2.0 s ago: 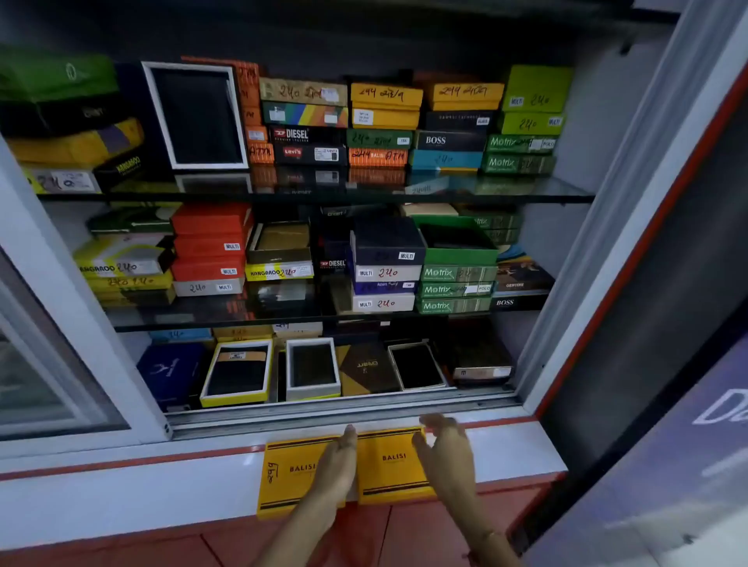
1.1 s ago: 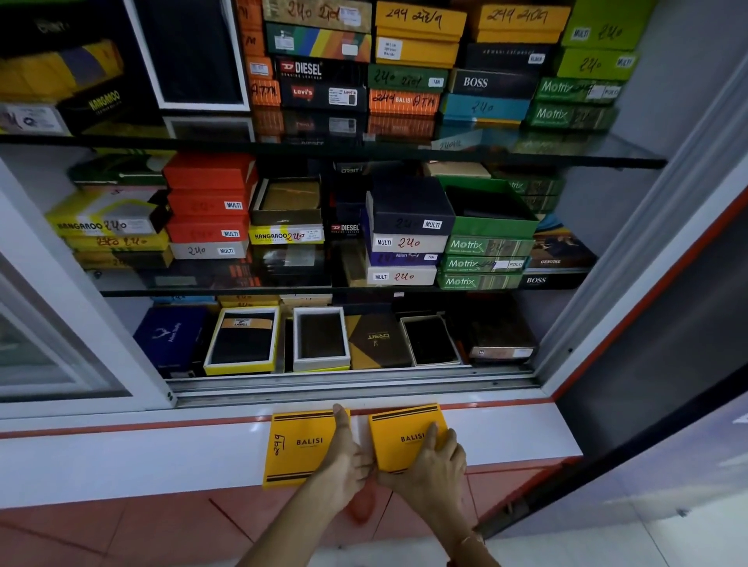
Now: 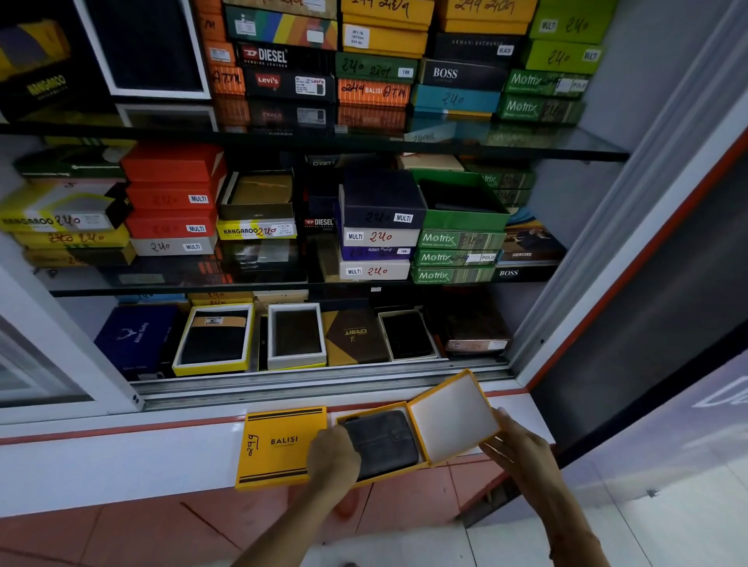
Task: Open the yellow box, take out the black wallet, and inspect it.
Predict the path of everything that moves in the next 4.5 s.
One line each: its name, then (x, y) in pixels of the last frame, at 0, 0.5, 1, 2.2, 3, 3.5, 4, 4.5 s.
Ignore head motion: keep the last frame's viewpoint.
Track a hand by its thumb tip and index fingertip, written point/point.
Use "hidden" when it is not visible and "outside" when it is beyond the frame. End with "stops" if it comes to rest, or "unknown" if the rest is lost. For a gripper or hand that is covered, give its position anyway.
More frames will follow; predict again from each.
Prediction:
yellow BALISI box lid: (452, 416) (437, 430) hidden hidden hidden hidden hidden hidden
yellow box tray: (381, 444) (386, 442) (393, 439) (403, 451) stops
black zip wallet: (382, 442) (386, 440) (393, 437) (391, 339) (367, 99) outside outside outside
left hand: (347, 446)/(341, 439) (351, 437)/(343, 436) (349, 426)/(345, 422) (389, 339)/(387, 334) (398, 141)/(379, 98) outside outside outside
right hand: (498, 412)/(487, 413) (453, 439)/(458, 444) (435, 440)/(435, 454) (419, 327)/(441, 304) (365, 23)/(377, 24) (417, 41)/(428, 49) (248, 39)/(270, 51) outside

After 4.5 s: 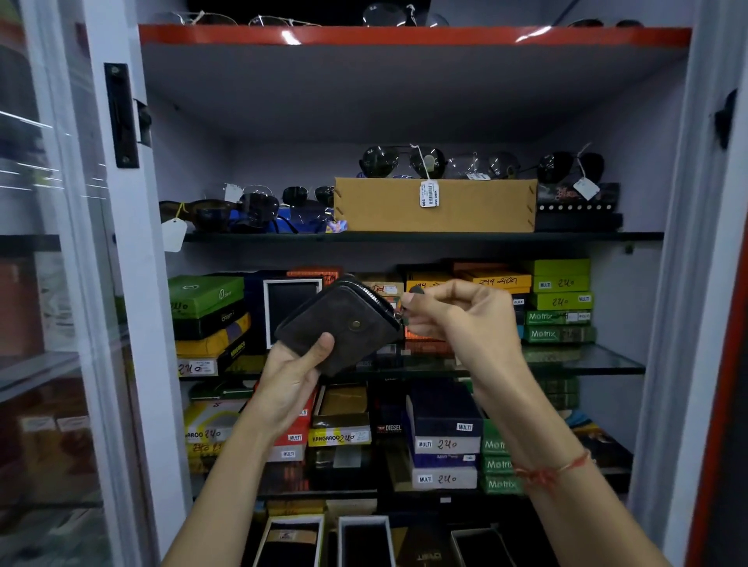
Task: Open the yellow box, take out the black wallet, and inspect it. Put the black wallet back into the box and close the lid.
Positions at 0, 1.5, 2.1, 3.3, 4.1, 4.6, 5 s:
black zip wallet: (340, 325) outside outside outside stops
left hand: (336, 339)/(337, 311) outside/(463, 562) outside outside outside outside outside
right hand: (404, 298)/(412, 303) outside/(478, 564) outside outside outside outside outside

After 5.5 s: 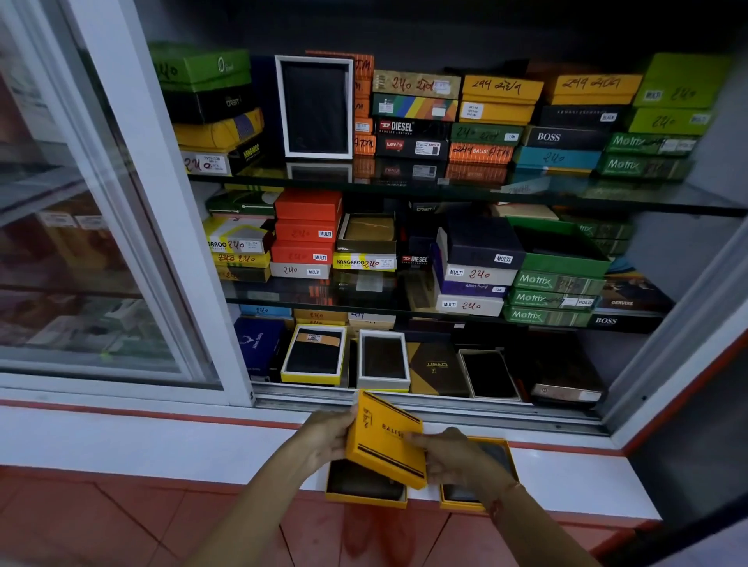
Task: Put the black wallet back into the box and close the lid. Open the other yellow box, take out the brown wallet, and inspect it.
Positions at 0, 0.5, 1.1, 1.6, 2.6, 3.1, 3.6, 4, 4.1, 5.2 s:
yellow BALISI box lid with handwritten price: (388, 438) (436, 435) (451, 442) (449, 451) hidden hidden hidden hidden hidden hidden
yellow box tray: (366, 485) (366, 485) (368, 466) (341, 455) (371, 470) (367, 469) (367, 466) (368, 463) (368, 463) hidden
brown zip wallet: (362, 482) (362, 482) (368, 465) (341, 454) (371, 467) (367, 467) (367, 464) (367, 461) (367, 462) (420, 171)
left hand: (361, 407)/(370, 423) (408, 425)/(411, 424) (327, 451)/(316, 453) (309, 447)/(294, 459) (337, 459)/(321, 458) (327, 452)/(309, 442) (323, 450)/(312, 442) (357, 473)/(334, 471) (358, 488)/(334, 469) (417, 214)/(403, 176)
right hand: (401, 434)/(413, 448) (449, 406)/(447, 413) (457, 408)/(460, 422) (457, 424)/(459, 431) (410, 454)/(421, 457) (410, 452)/(423, 437) (411, 443)/(421, 433) (390, 452)/(407, 440) (387, 452)/(404, 442) (416, 158)/(421, 136)

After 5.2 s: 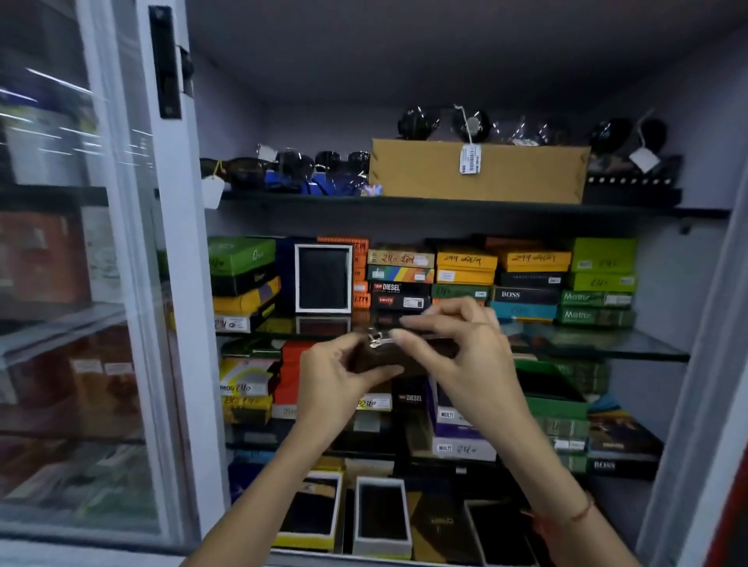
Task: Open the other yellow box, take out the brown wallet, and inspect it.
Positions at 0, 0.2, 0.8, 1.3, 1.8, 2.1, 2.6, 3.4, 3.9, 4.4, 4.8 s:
brown zip wallet: (395, 351) (391, 346) (355, 315) (275, 307) (338, 340) (366, 368) (369, 398) (357, 565) outside outside outside
left hand: (400, 370)/(388, 339) (406, 360)/(397, 335) (350, 336)/(332, 311) (277, 326)/(302, 317) (336, 355)/(323, 330) (360, 374)/(352, 350) (371, 406)/(362, 378) outside/(350, 515) outside outside outside
right hand: (394, 335)/(399, 316) (382, 335)/(387, 321) (421, 318)/(423, 321) (331, 337)/(338, 339) (383, 300)/(386, 300) (367, 342)/(368, 341) (373, 373)/(367, 365) outside/(366, 519) outside outside outside

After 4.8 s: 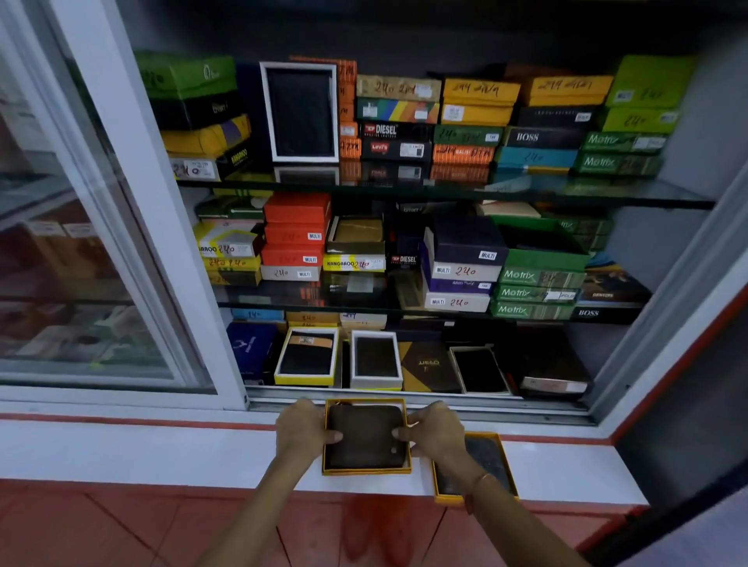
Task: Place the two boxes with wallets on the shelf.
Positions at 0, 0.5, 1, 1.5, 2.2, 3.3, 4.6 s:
yellow box tray: (476, 469) (476, 469) (476, 469) (476, 469) (476, 469) (499, 394) (522, 114)
black zip wallet: (480, 465) (480, 465) (480, 465) (480, 465) (480, 465) (499, 394) (523, 114)
yellow box tray: (366, 437) (399, 268) (429, 114) (405, 122) stops
brown zip wallet: (366, 436) (396, 274) (426, 125) (403, 129) stops
left hand: (346, 432)/(323, 440) (367, 266)/(348, 261) (396, 117)/(370, 104) (373, 122)/(365, 131) (429, 233)/(424, 242) (468, 405)/(454, 395) (480, 145)/(463, 139)
right hand: (388, 432)/(404, 433) (437, 278)/(448, 266) (460, 126)/(483, 119) (428, 130)/(447, 126) (483, 232)/(480, 236) (518, 402)/(534, 398) (540, 138)/(568, 134)

